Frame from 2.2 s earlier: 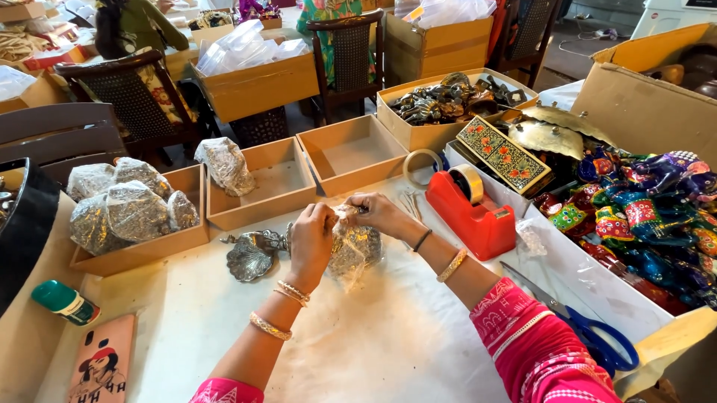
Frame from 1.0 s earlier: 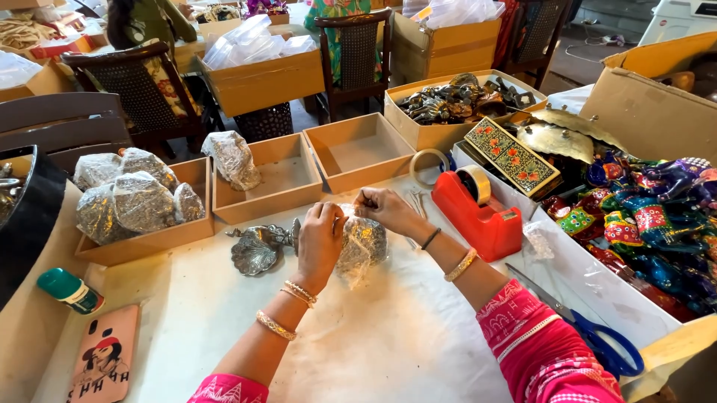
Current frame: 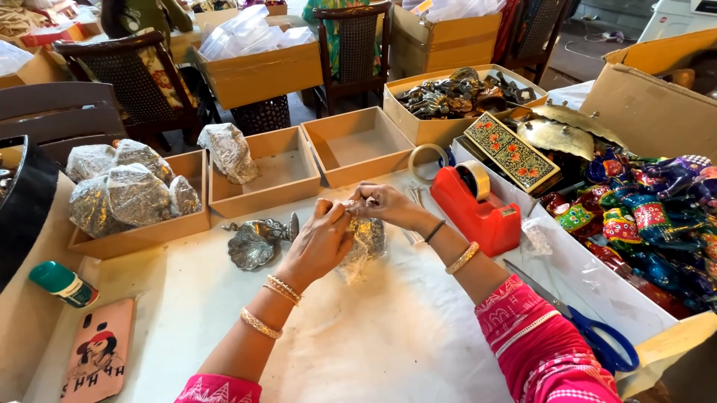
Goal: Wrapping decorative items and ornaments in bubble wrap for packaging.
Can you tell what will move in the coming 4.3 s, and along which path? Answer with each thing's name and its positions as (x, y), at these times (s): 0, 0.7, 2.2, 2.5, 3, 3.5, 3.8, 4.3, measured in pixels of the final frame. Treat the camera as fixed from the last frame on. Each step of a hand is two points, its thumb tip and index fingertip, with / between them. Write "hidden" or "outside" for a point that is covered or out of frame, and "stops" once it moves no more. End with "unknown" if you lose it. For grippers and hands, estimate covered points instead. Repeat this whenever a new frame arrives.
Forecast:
left hand: (349, 234)/(348, 217) (341, 240)/(352, 201) (349, 222)/(342, 221) (343, 219)/(343, 209) (338, 225)/(347, 208) (340, 220)/(338, 213) (340, 222)/(343, 209) (343, 226)/(345, 217)

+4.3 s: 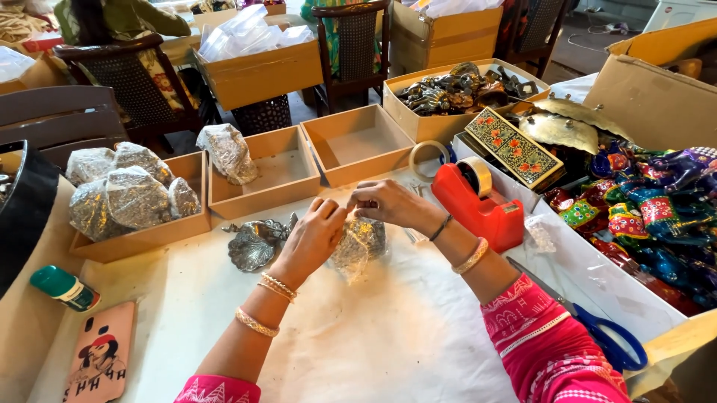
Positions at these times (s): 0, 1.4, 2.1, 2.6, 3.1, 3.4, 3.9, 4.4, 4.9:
left hand: (342, 227)/(343, 217) (334, 221)/(330, 213) (334, 224)/(333, 220) (345, 221)/(341, 203) (347, 233)/(353, 222) (347, 236)/(355, 223) (346, 238)/(351, 221) (348, 252)/(350, 218) (352, 252)/(352, 220)
right hand: (356, 214)/(351, 207) (351, 218)/(348, 210) (345, 214)/(347, 208) (352, 222)/(350, 209) (362, 215)/(363, 204) (363, 221)/(361, 212) (371, 222)/(363, 217) (369, 190)/(369, 181) (501, 182)/(499, 179)

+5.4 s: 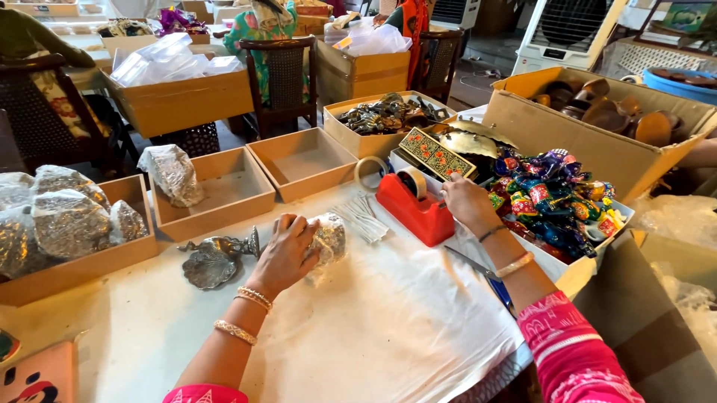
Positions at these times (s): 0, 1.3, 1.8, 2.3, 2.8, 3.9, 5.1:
small piece of clear bubble wrap: hidden (452, 232) (429, 226) (334, 244) (341, 245) (333, 234) (327, 252)
left hand: (319, 251)/(316, 222) (318, 257)/(315, 223) (317, 258)/(313, 223) (326, 249)/(313, 228) (321, 240)/(313, 232) (318, 245)/(312, 221) (319, 254)/(315, 240)
right hand: (442, 190)/(445, 192) (449, 211)/(454, 210) (430, 206)/(433, 204) (325, 213)/(331, 211) (333, 216)/(334, 210) (346, 186)/(347, 186) (311, 223)/(310, 216)

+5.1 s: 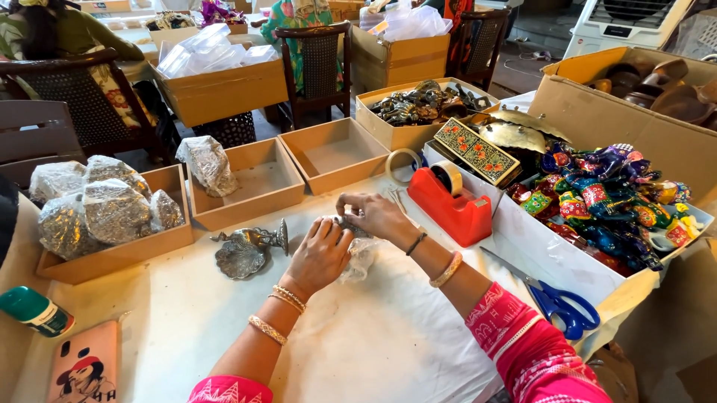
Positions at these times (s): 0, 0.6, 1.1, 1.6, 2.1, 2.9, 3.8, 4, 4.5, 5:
silver ornament in bubble wrap: (356, 241) (358, 241) (357, 243) (349, 236) (352, 233) (319, 209) (337, 219) (338, 220) (334, 231) (331, 229)
small piece of clear bubble wrap: (357, 249) (358, 243) (359, 241) (347, 227) (351, 225) (321, 200) (335, 210) (333, 210) (325, 220) (319, 216)
left hand: (350, 251)/(346, 236) (347, 248)/(347, 230) (349, 242)/(345, 222) (337, 228)/(328, 206) (355, 244)/(343, 210) (315, 215)/(292, 209) (340, 237)/(319, 207) (340, 235)/(320, 204) (328, 229)/(315, 209) (321, 227)/(309, 200)
right hand: (342, 217)/(342, 211) (350, 223)/(345, 215) (366, 239)/(355, 209) (485, 222)/(490, 223) (480, 228)/(484, 207) (344, 233)/(316, 178) (355, 236)/(329, 206) (349, 232)/(335, 211) (338, 232)/(331, 204) (342, 234)/(335, 217)

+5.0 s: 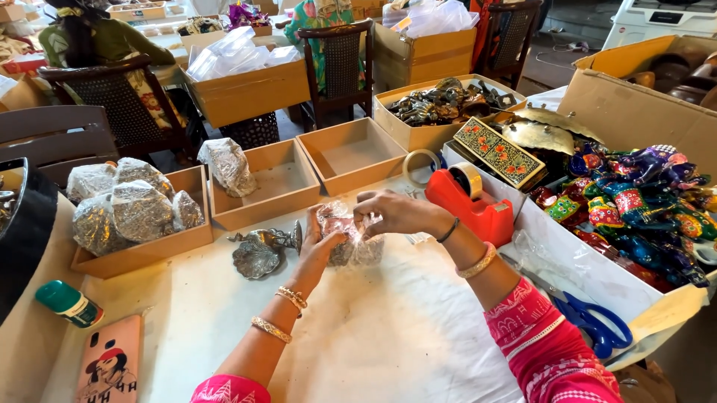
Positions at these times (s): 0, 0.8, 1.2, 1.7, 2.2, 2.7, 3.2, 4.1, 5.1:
left hand: (342, 234)/(330, 206) (357, 242)/(335, 205) (356, 246)/(338, 204) (357, 245)/(336, 213) (357, 240)/(343, 219) (354, 245)/(359, 237) (355, 243)/(355, 227) (334, 231)/(321, 206) (328, 231)/(325, 227)
right hand: (363, 242)/(357, 225) (357, 229)/(353, 215) (356, 216)/(359, 210) (361, 225)/(364, 206) (374, 214)/(366, 215) (377, 225)/(374, 217) (361, 229)/(358, 217) (354, 233)/(345, 209) (357, 228)/(339, 230)

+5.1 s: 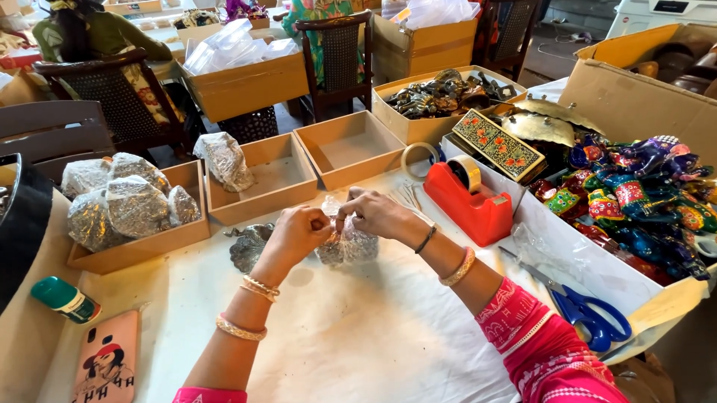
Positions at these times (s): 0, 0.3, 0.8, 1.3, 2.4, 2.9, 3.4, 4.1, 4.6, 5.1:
small piece of clear bubble wrap: (339, 218) (338, 218) (335, 220) (336, 224) (342, 229) stops
left hand: (328, 228)/(325, 224) (335, 230)/(326, 226) (321, 220)/(318, 206) (322, 220)/(322, 208) (334, 217)/(325, 215) (331, 226)/(328, 220) (336, 233)/(331, 218) (338, 239)/(327, 235) (347, 243)/(332, 235) (339, 236)/(330, 232)
right hand: (357, 224)/(339, 226) (354, 222)/(340, 224) (346, 229)/(342, 200) (346, 232)/(340, 210) (344, 220)/(338, 205) (341, 218)/(339, 213) (346, 224)/(339, 222) (342, 235)/(339, 216) (342, 233)/(337, 221) (340, 223)/(339, 218)

